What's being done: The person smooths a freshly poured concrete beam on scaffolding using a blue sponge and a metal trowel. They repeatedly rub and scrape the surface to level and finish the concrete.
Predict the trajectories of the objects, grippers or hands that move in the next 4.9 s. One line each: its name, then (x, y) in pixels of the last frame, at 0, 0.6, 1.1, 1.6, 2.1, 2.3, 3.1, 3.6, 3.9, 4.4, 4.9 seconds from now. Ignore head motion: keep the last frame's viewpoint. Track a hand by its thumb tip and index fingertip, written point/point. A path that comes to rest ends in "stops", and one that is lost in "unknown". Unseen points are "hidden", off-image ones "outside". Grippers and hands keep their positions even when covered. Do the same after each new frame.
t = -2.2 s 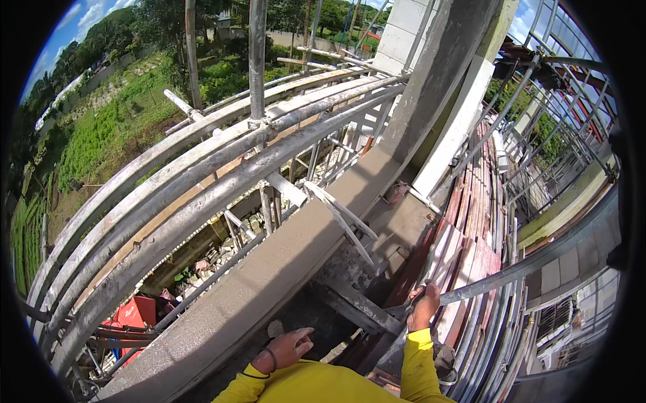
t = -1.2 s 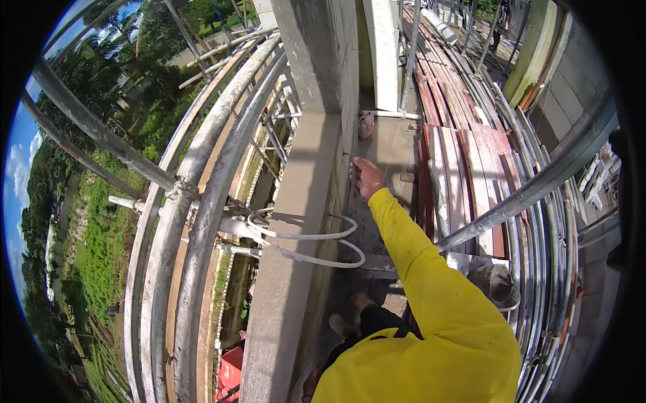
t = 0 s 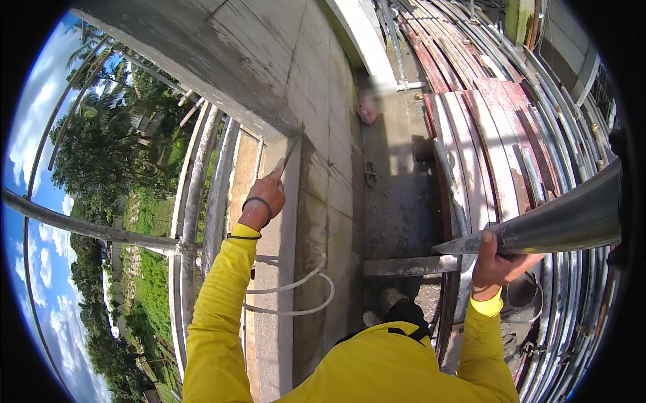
thin flat metal scraping blade: (292, 150) (298, 140) (294, 149) (296, 154) (296, 162) (295, 166) (273, 224) (328, 211) (351, 212) (313, 148) (313, 134)
left hand: (278, 182)/(282, 162) (288, 163)/(288, 156) (283, 173)/(288, 159) (284, 179)/(288, 165) (283, 186)/(288, 172) (284, 187)/(286, 178) (250, 254)/(255, 238) (311, 270)/(303, 242) (353, 289)/(334, 258) (343, 346)/(342, 324) (332, 370)/(329, 357)
right hand: (503, 236)/(535, 227) (494, 222)/(522, 216) (498, 226)/(533, 214) (502, 228)/(544, 216) (501, 227)/(538, 219) (501, 226)/(537, 220) (513, 223)/(544, 217) (431, 248)/(434, 222) (351, 232)/(347, 230) (328, 157)/(332, 152) (327, 132)/(332, 131)

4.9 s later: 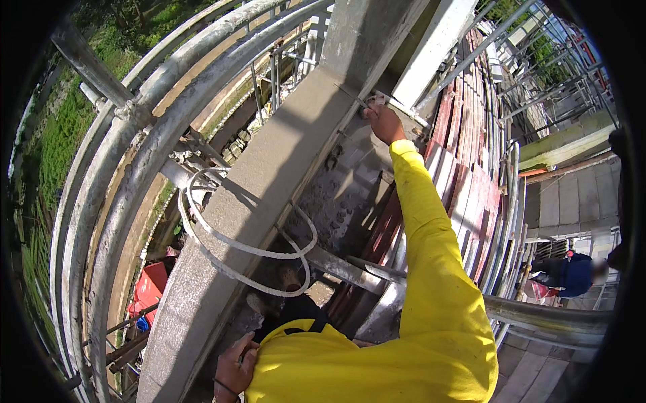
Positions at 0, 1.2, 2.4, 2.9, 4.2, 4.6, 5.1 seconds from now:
thin flat metal scraping blade: (352, 97) (342, 104) (176, 336) (181, 358) (201, 348) (200, 346) (187, 375)
left hand: (254, 353)/(253, 336) (256, 346)/(254, 331) (207, 382)/(185, 365) (187, 394)/(177, 380) (192, 388)/(189, 371) (185, 380)/(189, 358) outside/(178, 386)
right hand: (369, 108)/(370, 109) (356, 118)/(358, 118) (187, 369)/(172, 353) (228, 308)/(231, 308) (218, 312)/(221, 314) (225, 315)/(228, 318) (226, 313)/(229, 316)

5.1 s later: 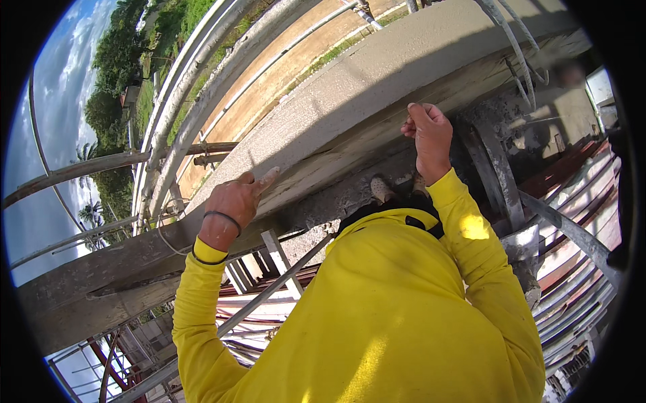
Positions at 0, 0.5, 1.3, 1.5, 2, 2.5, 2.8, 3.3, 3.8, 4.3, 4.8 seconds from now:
thin flat metal scraping blade: (300, 162) (250, 202) (172, 236) (190, 239) (243, 229) (290, 184) (378, 182) (485, 239) (453, 287) (420, 289) hidden
left hand: (251, 194)/(276, 170) (216, 215)/(229, 208) (170, 270)/(171, 263) (214, 264)/(214, 258) (255, 228)/(254, 226) (283, 225)/(280, 217) (336, 205)/(336, 166) (393, 194)/(407, 170) (343, 178)/(351, 169) (363, 169)/(371, 161) (361, 178)/(365, 167)
right hand: (412, 105)/(412, 112) (419, 98)/(421, 104) (425, 97)/(422, 100) (408, 100)/(406, 105) (405, 127)/(408, 132) (464, 180)/(468, 164) (396, 208)/(401, 196) (489, 240)/(485, 236) (449, 284)/(445, 284) (429, 292)/(428, 291) (471, 268)/(466, 264)

